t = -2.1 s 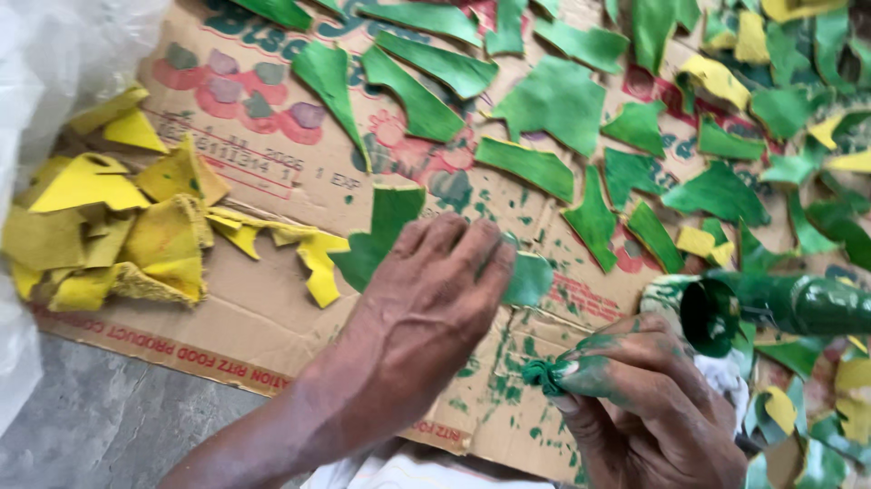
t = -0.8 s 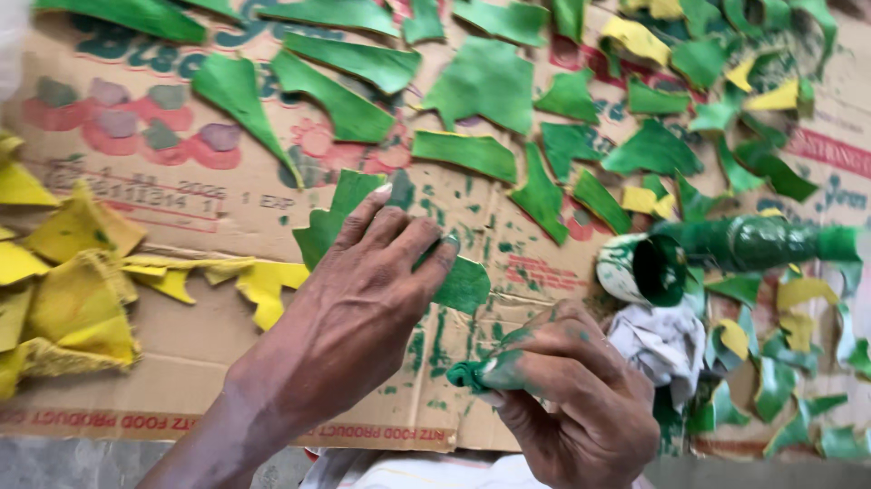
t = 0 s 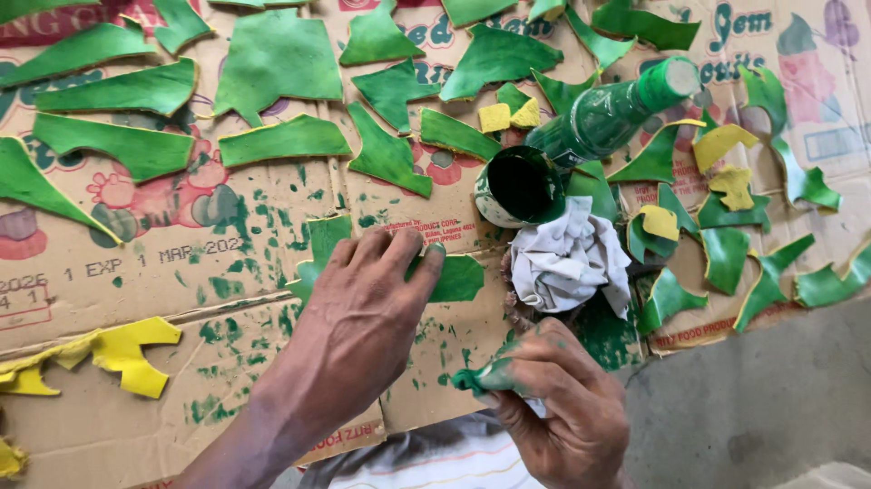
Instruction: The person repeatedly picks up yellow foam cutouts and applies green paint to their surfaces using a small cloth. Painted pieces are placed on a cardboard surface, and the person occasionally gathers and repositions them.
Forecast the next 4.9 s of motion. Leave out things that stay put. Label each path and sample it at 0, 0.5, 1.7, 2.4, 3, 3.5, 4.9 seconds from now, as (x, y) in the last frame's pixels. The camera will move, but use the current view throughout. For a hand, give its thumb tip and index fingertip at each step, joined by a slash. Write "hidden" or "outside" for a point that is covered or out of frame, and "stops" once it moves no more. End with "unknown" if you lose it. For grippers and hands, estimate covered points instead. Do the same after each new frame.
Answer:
long green foam cutout: (395, 269) (393, 253) (404, 296) (696, 204) (791, 148) (723, 109) (723, 109)
small green paint-soaked cloth: (470, 380) (475, 357) (505, 357) (765, 365) (779, 354) (789, 351) (461, 256)
left hand: (394, 313)/(429, 251) (363, 283)/(410, 216) (400, 347)/(395, 283) (732, 254)/(738, 176) (808, 131)/(858, 106) (773, 216)/(820, 159) (440, 346)/(463, 301)
right hand: (475, 389)/(495, 366) (483, 364)/(503, 341) (527, 368)/(550, 346) (799, 364)/(856, 360) (826, 347)/outside (844, 340)/outside (488, 277)/(486, 260)

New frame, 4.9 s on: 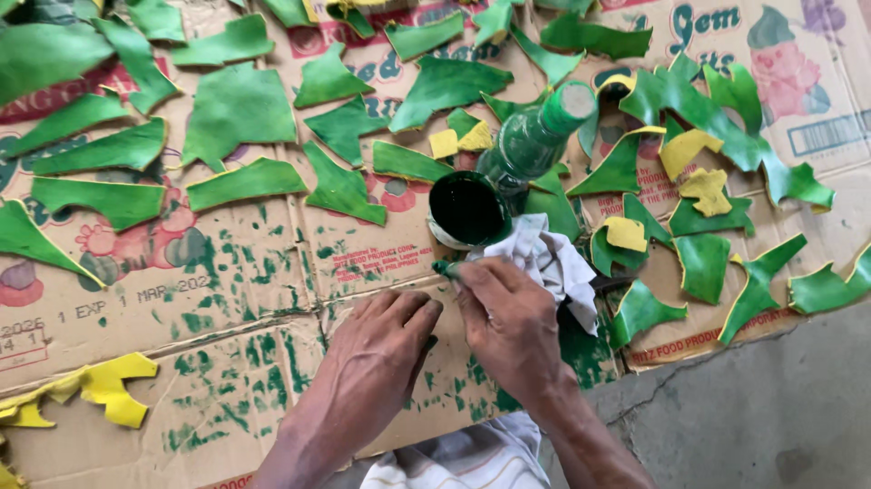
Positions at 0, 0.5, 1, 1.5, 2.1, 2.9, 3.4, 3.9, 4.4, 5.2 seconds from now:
small green paint-soaked cloth: (445, 269) (427, 270) (427, 270) (427, 270) (427, 270) (427, 270) (427, 270) hidden hidden hidden
crumpled white rag: (551, 262) (551, 262) (514, 303) (506, 309) (479, 314) (193, 426) hidden hidden hidden hidden
long jagged yellow foam strip: (93, 387) (93, 387) (93, 387) (93, 387) (93, 387) (75, 415) hidden hidden hidden hidden
left hand: (419, 351)/(438, 309) (412, 344)/(428, 299) (479, 352)/(473, 264) (499, 338)/(509, 288) (443, 352)/(434, 286) (127, 479)/(78, 455) outside outside outside outside
right hand: (461, 286)/(456, 270) (466, 301)/(478, 276) (542, 293)/(547, 277) (531, 348)/(528, 292) (541, 315)/(528, 294) (125, 443)/(51, 400) outside outside outside outside

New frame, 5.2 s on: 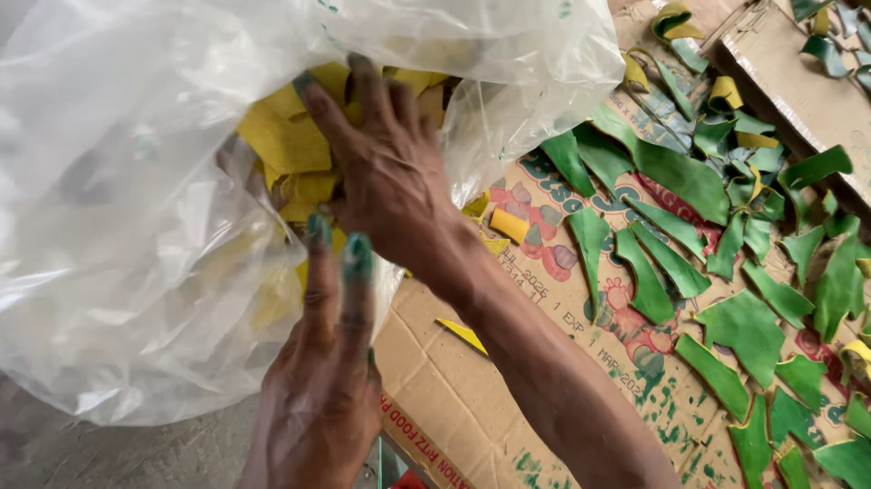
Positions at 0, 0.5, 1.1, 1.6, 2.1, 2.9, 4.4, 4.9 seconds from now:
pile of yellow foam scraps: (306, 149) (303, 149) (325, 172) stops
large translucent plastic bag: (204, 190) (195, 180) (252, 201) (252, 201) (252, 201) (227, 173) (196, 148) (307, 70)
left hand: (366, 353)/(352, 242) (364, 316)/(366, 263) (427, 316)/(420, 242) (447, 338)/(444, 291) (422, 296)/(373, 216) (309, 158)/(318, 138) (361, 240)/(337, 141) (516, 326)/(525, 251)
right hand: (334, 198)/(310, 89) (302, 164)/(317, 66) (443, 270)/(460, 201) (472, 339)/(460, 282) (426, 219)/(410, 148) (444, 191)/(447, 164) (400, 131)/(405, 67) (574, 311)/(579, 271)

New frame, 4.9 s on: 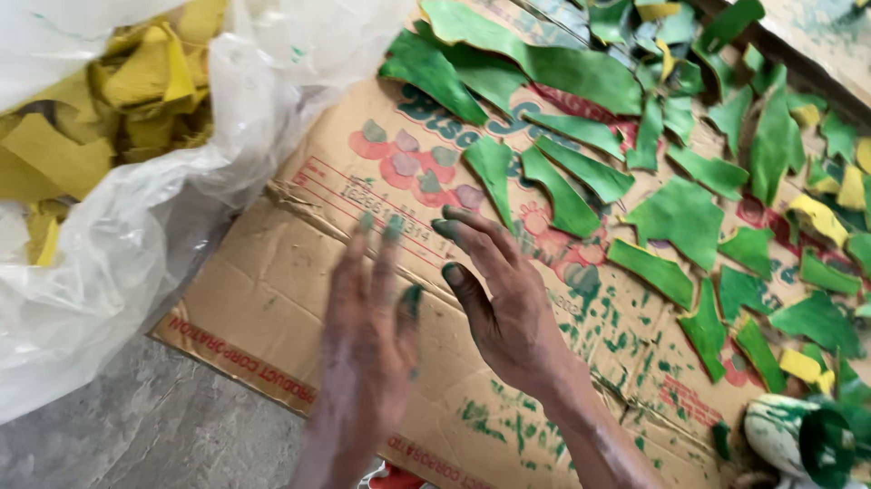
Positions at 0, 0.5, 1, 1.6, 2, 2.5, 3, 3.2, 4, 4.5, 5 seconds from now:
bunch of green-painted foam cutouts: hidden outside outside outside outside outside outside outside (846, 281) (831, 274) (782, 245)
left hand: (408, 294)/(381, 217) (575, 317)/(592, 262) (579, 336)/(603, 276) (580, 321)/(613, 269) (591, 329)/(591, 265) outside outside outside (846, 244)/(851, 216) (833, 183)/(839, 175) (804, 217)/(813, 200)
right hand: (452, 264)/(443, 221) (607, 284)/(611, 282) (616, 292)/(615, 289) (631, 280)/(642, 261) (626, 290)/(655, 266) outside outside outside outside (849, 266)/outside (796, 246)/(837, 236)

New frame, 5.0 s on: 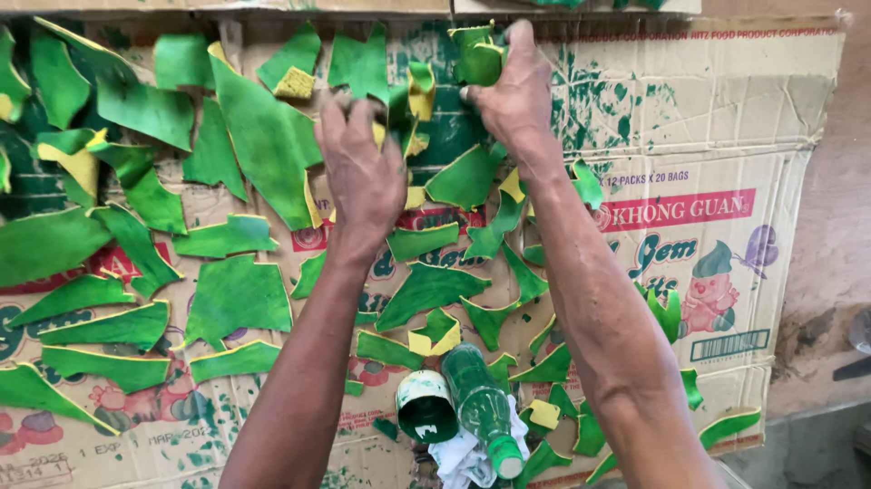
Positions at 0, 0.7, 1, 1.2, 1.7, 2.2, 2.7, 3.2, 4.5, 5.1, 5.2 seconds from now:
bunch of green-painted foam cutouts: (476, 61) (442, 142) (419, 104) (395, 79) (396, 80) (337, 82) (331, 138) (273, 108) (283, 118) outside outside
left hand: (395, 130)/(385, 109) (351, 111)/(344, 85) (343, 138)/(326, 88) (362, 128)/(319, 68) (358, 145)/(326, 77) (290, 167)/(247, 138) (281, 190)/(256, 143) (226, 154)/(86, 97) (104, 142)/(100, 130) outside outside
right hand: (466, 90)/(503, 46) (478, 180)/(475, 133) (423, 123)/(431, 73) (374, 95)/(396, 55) (364, 103)/(375, 57) (313, 78)/(342, 33) (312, 178)/(312, 109) (245, 151)/(230, 72) (193, 173)/(181, 86) outside outside

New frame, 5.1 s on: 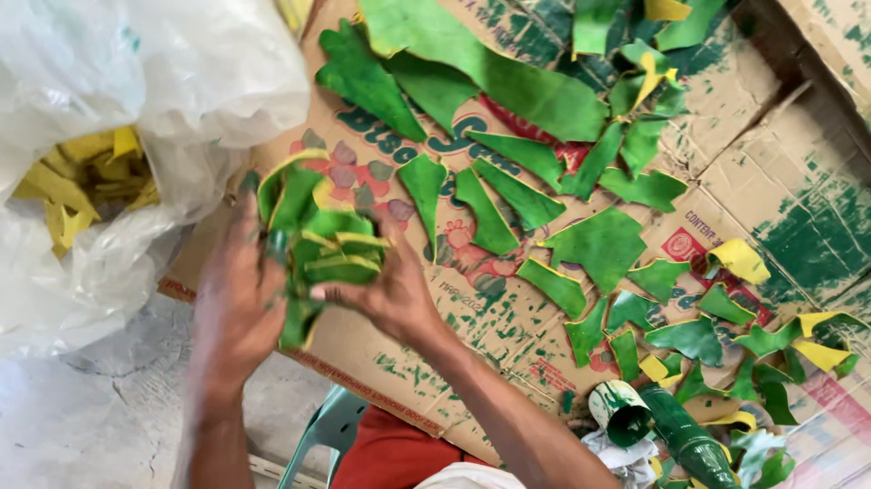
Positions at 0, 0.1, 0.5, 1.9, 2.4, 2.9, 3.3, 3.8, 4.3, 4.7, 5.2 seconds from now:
bunch of green-painted foam cutouts: (320, 244) (305, 240) (298, 220) (340, 180) stops
bunch of green and yellow foam cutouts: (642, 41) (642, 41) (642, 41) (750, 8) outside outside (683, 47) outside (615, 41) (343, 208) (348, 174)
left hand: (289, 261)/(259, 187) (301, 263)/(249, 199) (303, 240)/(222, 176) outside unknown
right hand: (324, 287)/(354, 213) (312, 271)/(334, 207) (321, 265)/(342, 202) (732, 27)/(787, 12) outside outside (698, 44)/(747, 33) outside (662, 65)/outside (375, 249)/(395, 174) (382, 235)/(397, 158)

